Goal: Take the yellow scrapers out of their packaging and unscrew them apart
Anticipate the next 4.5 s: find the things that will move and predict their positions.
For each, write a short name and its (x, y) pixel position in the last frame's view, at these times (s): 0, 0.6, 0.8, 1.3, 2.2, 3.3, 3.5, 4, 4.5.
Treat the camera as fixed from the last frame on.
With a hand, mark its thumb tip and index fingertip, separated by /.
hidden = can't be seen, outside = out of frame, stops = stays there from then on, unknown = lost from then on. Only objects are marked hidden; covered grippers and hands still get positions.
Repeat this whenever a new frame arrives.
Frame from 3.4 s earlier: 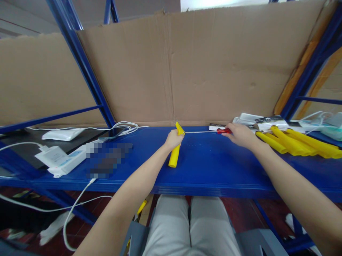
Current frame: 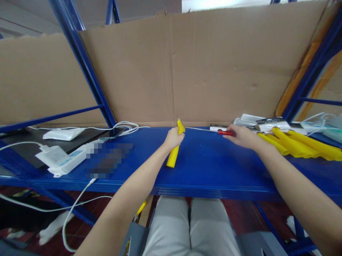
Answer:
yellow scraper: (175, 147) (169, 143) stops
left hand: (182, 135)/(184, 136) (177, 130)/(177, 132) (176, 132)/(177, 133) stops
right hand: (224, 135)/(226, 133) (222, 136)/(224, 136) (221, 137)/(223, 137) (220, 137)/(222, 137) (221, 136)/(222, 136) (222, 137)/(221, 137) (221, 138)/(221, 136) (221, 140)/(222, 139) (221, 139)/(220, 139)

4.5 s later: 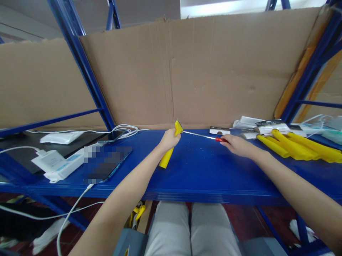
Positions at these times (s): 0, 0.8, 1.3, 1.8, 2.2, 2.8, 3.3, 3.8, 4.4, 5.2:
red-handled screwdriver: (218, 139) (220, 139) (220, 138) (221, 138) (222, 137) (243, 137) (251, 141) (252, 134) (253, 137) (253, 145)
right hand: (220, 141)/(220, 142) (221, 140)/(220, 140) (222, 140)/(221, 139) (223, 140)/(221, 138) (224, 139)/(222, 138) (248, 141)/(250, 141) (253, 142)/(255, 144) (255, 135)/(254, 136) (258, 140)/(251, 141) unknown

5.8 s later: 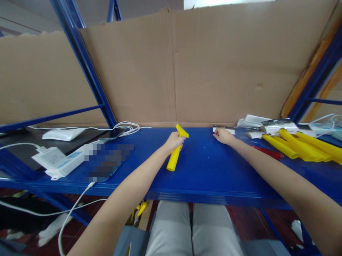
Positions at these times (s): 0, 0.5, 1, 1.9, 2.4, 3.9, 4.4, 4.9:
left hand: (184, 139)/(184, 138) (184, 139)/(184, 138) (184, 139)/(184, 138) (185, 140)/(184, 139) (186, 139)/(185, 139) (189, 137)/(192, 136) stops
right hand: (213, 134)/(214, 135) (213, 133)/(213, 135) (216, 132)/(216, 136) (223, 135)/(221, 137) (218, 129)/(215, 131) (197, 141)/(192, 136) (217, 128)/(214, 127) (215, 133)/(209, 129)

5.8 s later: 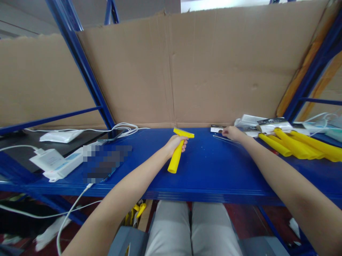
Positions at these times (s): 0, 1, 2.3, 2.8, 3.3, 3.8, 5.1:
red-handled screwdriver: (227, 140) (227, 140) hidden (233, 133) (222, 137) (222, 138) (220, 141)
left hand: (189, 138)/(188, 137) (189, 139)/(188, 139) (184, 135)/(182, 132) (184, 135)/(181, 131) (183, 135)/(181, 132) stops

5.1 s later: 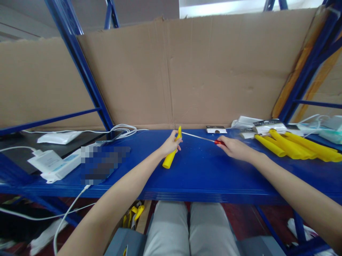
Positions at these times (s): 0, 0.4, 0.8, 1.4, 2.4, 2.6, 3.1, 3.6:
red-handled screwdriver: (217, 142) (215, 144) (219, 140) (219, 137) (219, 136) (218, 133) (221, 126) (217, 130)
left hand: (181, 139)/(181, 134) (182, 138)/(180, 133) (182, 139)/(181, 134) (181, 139)/(181, 133) (181, 138)/(181, 132) (180, 137)/(180, 131) (182, 135)/(181, 132) (180, 131)/(179, 124)
right hand: (218, 143)/(217, 143) (216, 146)/(216, 148) (220, 142)/(218, 141) (221, 139)/(220, 138) (221, 138)/(220, 138) (221, 136)/(220, 136) (226, 125)/(222, 128) (217, 133)/(216, 131)

